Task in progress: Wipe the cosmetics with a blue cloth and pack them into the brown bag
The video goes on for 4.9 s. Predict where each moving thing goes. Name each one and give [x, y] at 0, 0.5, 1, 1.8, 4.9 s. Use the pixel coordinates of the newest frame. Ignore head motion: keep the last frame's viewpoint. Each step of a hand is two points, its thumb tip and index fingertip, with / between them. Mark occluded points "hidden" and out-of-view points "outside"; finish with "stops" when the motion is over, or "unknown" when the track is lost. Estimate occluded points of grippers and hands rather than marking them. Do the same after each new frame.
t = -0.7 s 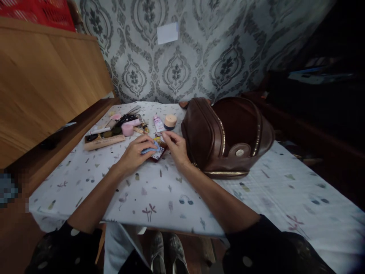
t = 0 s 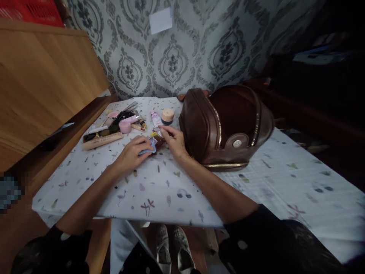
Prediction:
blue cloth: [148, 150] [148, 148] [137, 155] [149, 140] [183, 131]
dark red bottle with white cap: [159, 142] [154, 151] [150, 148] [156, 146] [229, 101]
left hand: [152, 151]/[154, 152] [154, 148]/[157, 147] [141, 153]/[145, 152] [151, 151]/[156, 143] [200, 108]/[209, 107]
right hand: [160, 128]/[156, 128] [152, 132]/[156, 135] [149, 135]/[150, 134] [154, 133]/[151, 133] [258, 70]/[244, 83]

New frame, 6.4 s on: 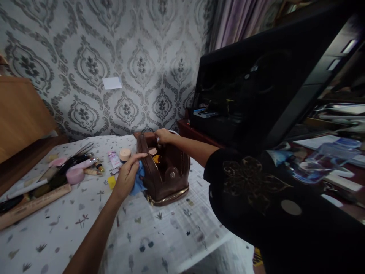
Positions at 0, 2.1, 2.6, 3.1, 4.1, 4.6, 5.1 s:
blue cloth: [138, 180] [139, 182] [139, 182] [139, 182] [138, 184] [138, 186] [120, 183]
left hand: [139, 161]/[146, 156] [139, 163]/[145, 155] [139, 162]/[146, 156] [140, 163]/[146, 156] [141, 164]/[147, 155] [140, 166]/[146, 155] [117, 175]/[124, 172]

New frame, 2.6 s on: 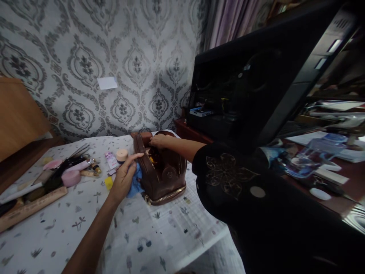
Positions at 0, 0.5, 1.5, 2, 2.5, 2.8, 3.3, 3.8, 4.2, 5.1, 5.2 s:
blue cloth: [136, 182] [136, 182] [135, 184] [135, 185] [117, 183] [108, 182] [94, 181] hidden hidden hidden hidden
left hand: [136, 162]/[143, 155] [136, 162]/[142, 155] [137, 163]/[143, 155] [136, 166]/[143, 154] [114, 175]/[121, 172] [110, 184]/[116, 180] [97, 177]/[97, 168] [100, 179]/[104, 171] stops

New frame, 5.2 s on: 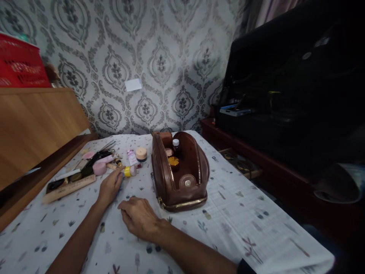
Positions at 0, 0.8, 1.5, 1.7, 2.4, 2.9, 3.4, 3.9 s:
blue cloth: hidden [118, 178] [118, 177] [118, 180] [117, 187] [117, 182] [117, 176] [117, 176]
right hand: [124, 214]/[120, 212] [111, 236]/[109, 232] [113, 225]/[109, 227] [113, 225]/[108, 225] [112, 225]/[111, 229] [112, 225]/[109, 227] [114, 224]/[109, 225] [115, 222]/[109, 225]

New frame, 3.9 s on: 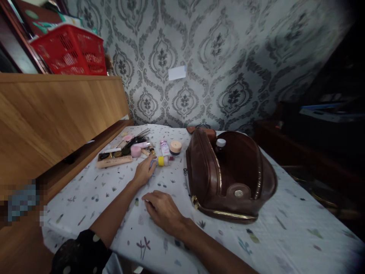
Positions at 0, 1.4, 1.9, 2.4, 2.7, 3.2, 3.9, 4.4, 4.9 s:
blue cloth: [152, 163] hidden hidden hidden [144, 164] [138, 178] [143, 169] stops
black bottle with silver cap: [138, 140] hidden hidden [148, 137] [158, 151] [157, 174] [154, 176] [157, 179] [153, 175]
right hand: [148, 203]/[143, 203] [147, 207]/[144, 204] [147, 206]/[144, 203] [146, 205]/[143, 203] [156, 184]/[155, 176] [159, 175]/[163, 175] [155, 180]/[161, 177] stops

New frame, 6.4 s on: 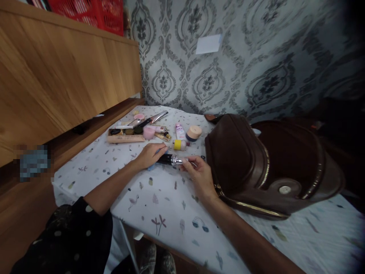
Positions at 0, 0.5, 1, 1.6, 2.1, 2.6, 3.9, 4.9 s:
blue cloth: [157, 152] [151, 164] [150, 167] [153, 171] [158, 175] [161, 173] [160, 169] [161, 169]
black bottle with silver cap: [171, 159] [169, 160] [171, 159] [173, 162] [177, 163] [177, 156] [177, 162] [180, 158]
left hand: [167, 148]/[162, 156] [167, 146]/[163, 156] [170, 148]/[166, 160] [172, 147]/[173, 157] [184, 172]/[188, 149] [184, 157]/[181, 153] [176, 150]/[180, 153] [179, 156]/[181, 151]
right hand: [181, 158]/[185, 160] [179, 161]/[183, 156] [184, 158]/[185, 150] [181, 158]/[180, 160] [184, 155]/[181, 157] [182, 157]/[174, 155] [172, 166]/[173, 167] [175, 163]/[174, 164]

